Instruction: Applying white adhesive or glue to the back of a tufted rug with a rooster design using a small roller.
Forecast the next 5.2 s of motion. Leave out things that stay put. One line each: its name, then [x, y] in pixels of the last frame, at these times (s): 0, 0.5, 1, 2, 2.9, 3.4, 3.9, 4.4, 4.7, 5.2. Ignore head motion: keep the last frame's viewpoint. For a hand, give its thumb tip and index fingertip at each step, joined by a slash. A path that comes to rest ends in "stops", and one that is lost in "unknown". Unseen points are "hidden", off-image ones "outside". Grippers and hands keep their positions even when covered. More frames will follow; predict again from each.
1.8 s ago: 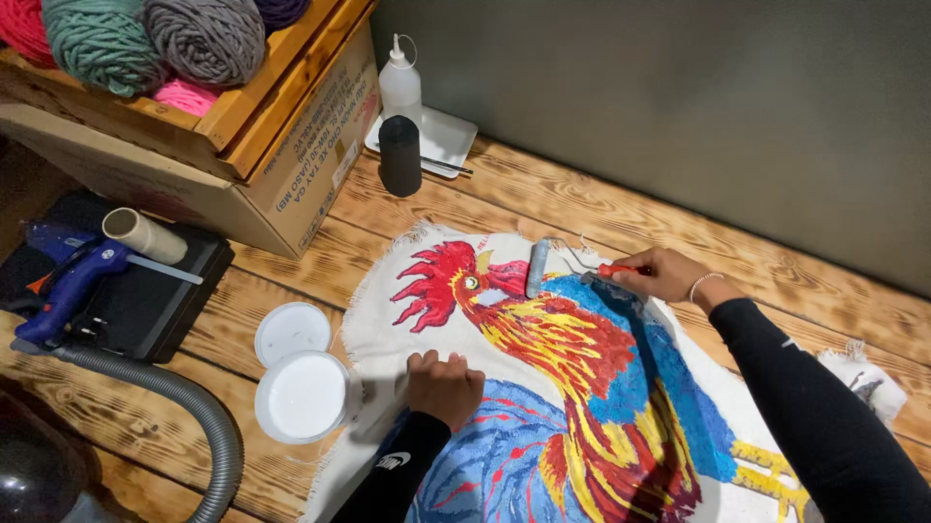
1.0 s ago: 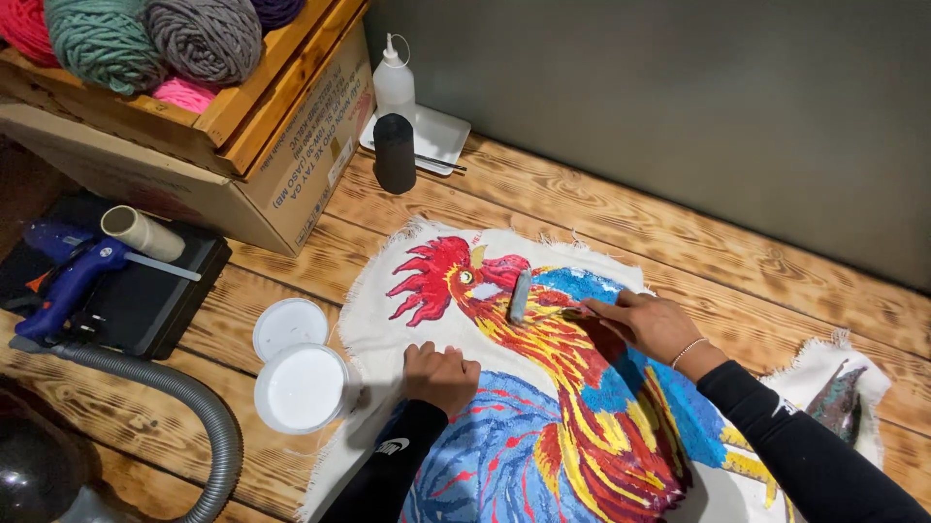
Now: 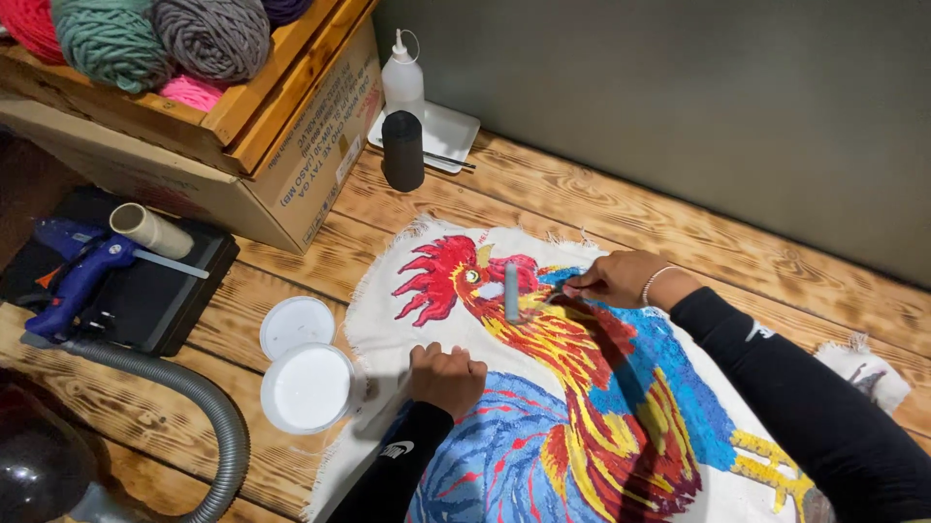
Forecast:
small grey roller with red handle: [532, 296] [526, 289] [535, 278] [537, 281] [512, 280] [508, 286] [491, 272] [493, 279] [499, 287] [481, 284]
left hand: [471, 360]/[460, 368] [471, 362]/[460, 372] [467, 359]/[455, 370] [471, 357]/[458, 368] [471, 353]/[461, 361] [469, 352]/[457, 363] [468, 362]/[457, 373] [463, 358]/[455, 372] [465, 356]/[457, 372] [464, 355]/[457, 346]
right hand: [578, 300]/[574, 292] [568, 276]/[572, 265] [586, 278]/[586, 278] [573, 281]/[578, 279] [548, 297]/[551, 295] [536, 320]/[546, 325] [498, 317]/[513, 309] [502, 321]/[512, 320] [506, 329]/[515, 328] [495, 320]/[503, 328]

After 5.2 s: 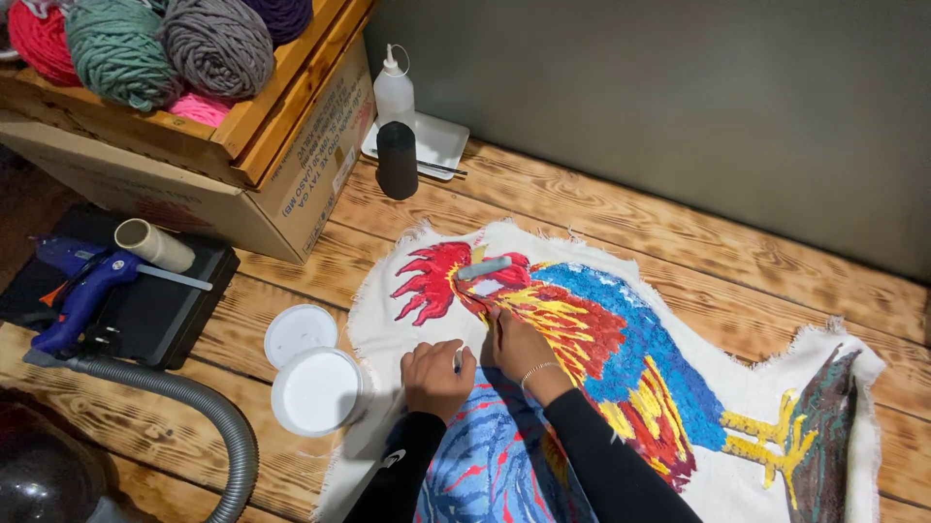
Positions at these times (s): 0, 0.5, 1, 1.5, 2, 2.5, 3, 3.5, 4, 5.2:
small grey roller with red handle: [479, 285] [455, 297] [430, 257] [462, 294] [427, 248] [433, 292] [461, 301] [395, 316] [562, 339] [496, 393]
white plastic glue tub: [320, 391] [320, 391] [320, 391] [320, 391] [320, 391] [320, 391] [320, 391] [320, 391] [323, 397] [301, 398]
left hand: [466, 352]/[459, 344] [454, 345]/[447, 338] [432, 350]/[427, 361] [437, 357]/[436, 352] [430, 370]/[418, 361] [420, 398]/[397, 372] [391, 447]/[380, 416] [373, 460]/[363, 425] [363, 426]/[298, 421] [350, 485]/[334, 477]
right hand: [494, 318]/[502, 325] [480, 323]/[484, 324] [446, 277]/[455, 285] [489, 318]/[499, 325] [456, 279]/[458, 275] [475, 307]/[468, 298] [508, 305]/[500, 294] [444, 311]/[435, 302] [613, 346]/[620, 328] [539, 429]/[534, 409]

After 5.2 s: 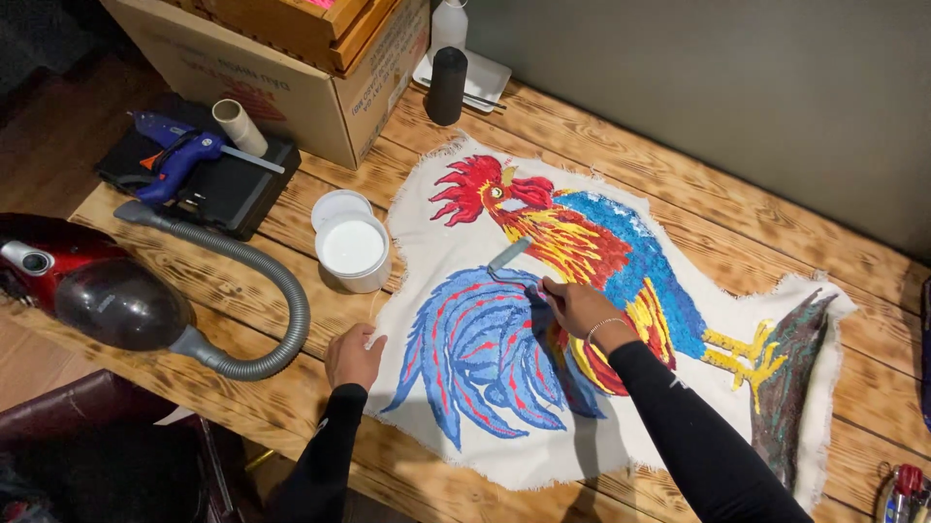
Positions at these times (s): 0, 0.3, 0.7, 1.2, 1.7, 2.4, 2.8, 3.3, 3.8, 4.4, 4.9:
small grey roller with red handle: [514, 270] [587, 300] [549, 270] [593, 283] [543, 271] [506, 287] [457, 281] [441, 295] [446, 306] [540, 375] [599, 349]
left hand: [384, 338]/[371, 332] [379, 338]/[369, 334] [379, 338]/[371, 332] [376, 336]/[370, 331] [377, 337]/[368, 330] [374, 335]/[367, 328] [369, 332]/[362, 329] [366, 337]/[360, 330] [363, 337]/[359, 333] [364, 333]/[360, 327] [441, 331]/[428, 312]
right hand: [546, 299]/[544, 287] [638, 325]/[628, 309] [588, 288]/[580, 277] [627, 295]/[619, 286] [584, 284]/[580, 273] [541, 296]/[540, 291] [498, 299]/[491, 290] [480, 322]/[473, 309] [487, 341]/[480, 324] [587, 419]/[579, 399] [627, 397]/[625, 373]

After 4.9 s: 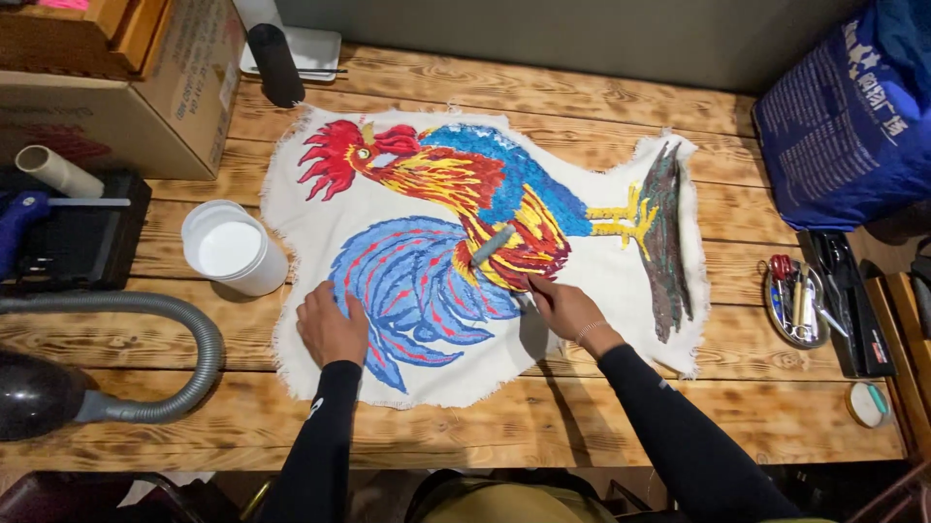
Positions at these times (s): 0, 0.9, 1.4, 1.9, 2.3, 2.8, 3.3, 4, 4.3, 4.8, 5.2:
small grey roller with red handle: [499, 261] [597, 260] [546, 252] [582, 236] [586, 236] [566, 250] [564, 253] [548, 258] [546, 255] [568, 210] [438, 150]
left hand: [351, 296]/[331, 284] [586, 336]/[582, 304] [606, 349]/[568, 301] [604, 347]/[570, 301] [603, 346]/[571, 301] [606, 344]/[573, 298] [604, 349]/[569, 303] [605, 351]/[574, 302] [606, 354]/[574, 302] [578, 325]/[575, 305] [449, 277]/[442, 281]
right hand: [534, 293]/[528, 274] [643, 255]/[638, 255] [591, 239]/[586, 237] [609, 225]/[612, 220] [616, 224]/[617, 222] [605, 239]/[608, 234] [599, 241]/[595, 241] [592, 243]/[591, 240] [588, 245]/[591, 240] [620, 208]/[614, 210] [484, 205]/[476, 208]

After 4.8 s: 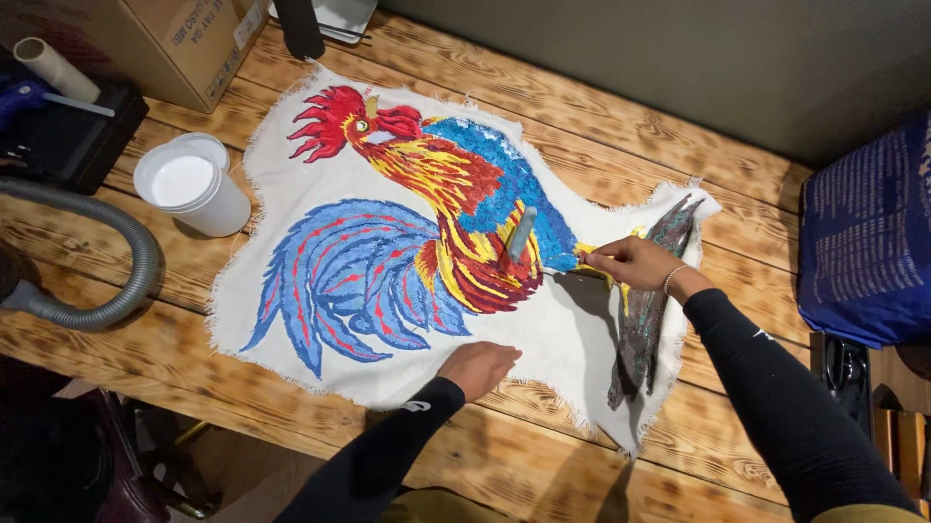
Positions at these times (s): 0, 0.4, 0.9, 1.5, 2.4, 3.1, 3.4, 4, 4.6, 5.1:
small grey roller with red handle: [535, 248] [382, 151] [208, 181] [214, 159] [570, 295] [546, 309] [536, 282] [505, 252] [542, 293] [566, 269]
left hand: [512, 374]/[518, 351] [374, 286]/[370, 288] [244, 253]/[243, 258] [250, 239]/[253, 250] [439, 340]/[440, 323] [517, 403]/[508, 360] [519, 401]/[507, 362] [516, 393]/[507, 365] stops
right hand: [587, 262]/[586, 261] [416, 220]/[416, 221] [253, 220]/[267, 212] [258, 204]/[257, 208] [559, 349]/[560, 341] [565, 360]/[574, 346] [550, 328]/[557, 317] [526, 297]/[533, 284] [570, 341]/[576, 324] [583, 316]/[591, 303]

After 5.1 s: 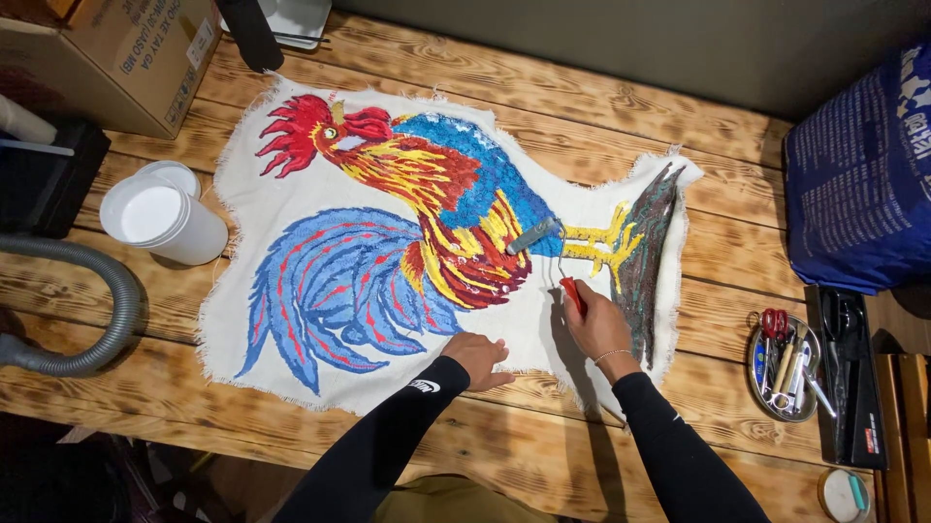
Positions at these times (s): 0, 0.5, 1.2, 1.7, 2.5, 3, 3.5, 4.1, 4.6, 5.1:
small grey roller with red handle: [545, 251] [544, 255] [527, 291] [523, 269] [519, 256] [506, 262] [513, 245] [476, 231] [484, 236] [479, 238]
left hand: [509, 380]/[499, 354] [510, 376]/[501, 352] [498, 349]/[499, 355] [500, 347]/[497, 356] [504, 340]/[503, 346] [506, 340]/[503, 348] [499, 345]/[498, 350] stops
right hand: [567, 298]/[574, 283] [572, 304]/[580, 285] [567, 340]/[568, 316] [573, 286]/[565, 292] [559, 245]/[563, 244] [548, 255]/[549, 255] [556, 259]/[555, 263] [514, 242]/[527, 243] [521, 251]/[532, 256] [516, 251]/[527, 254]

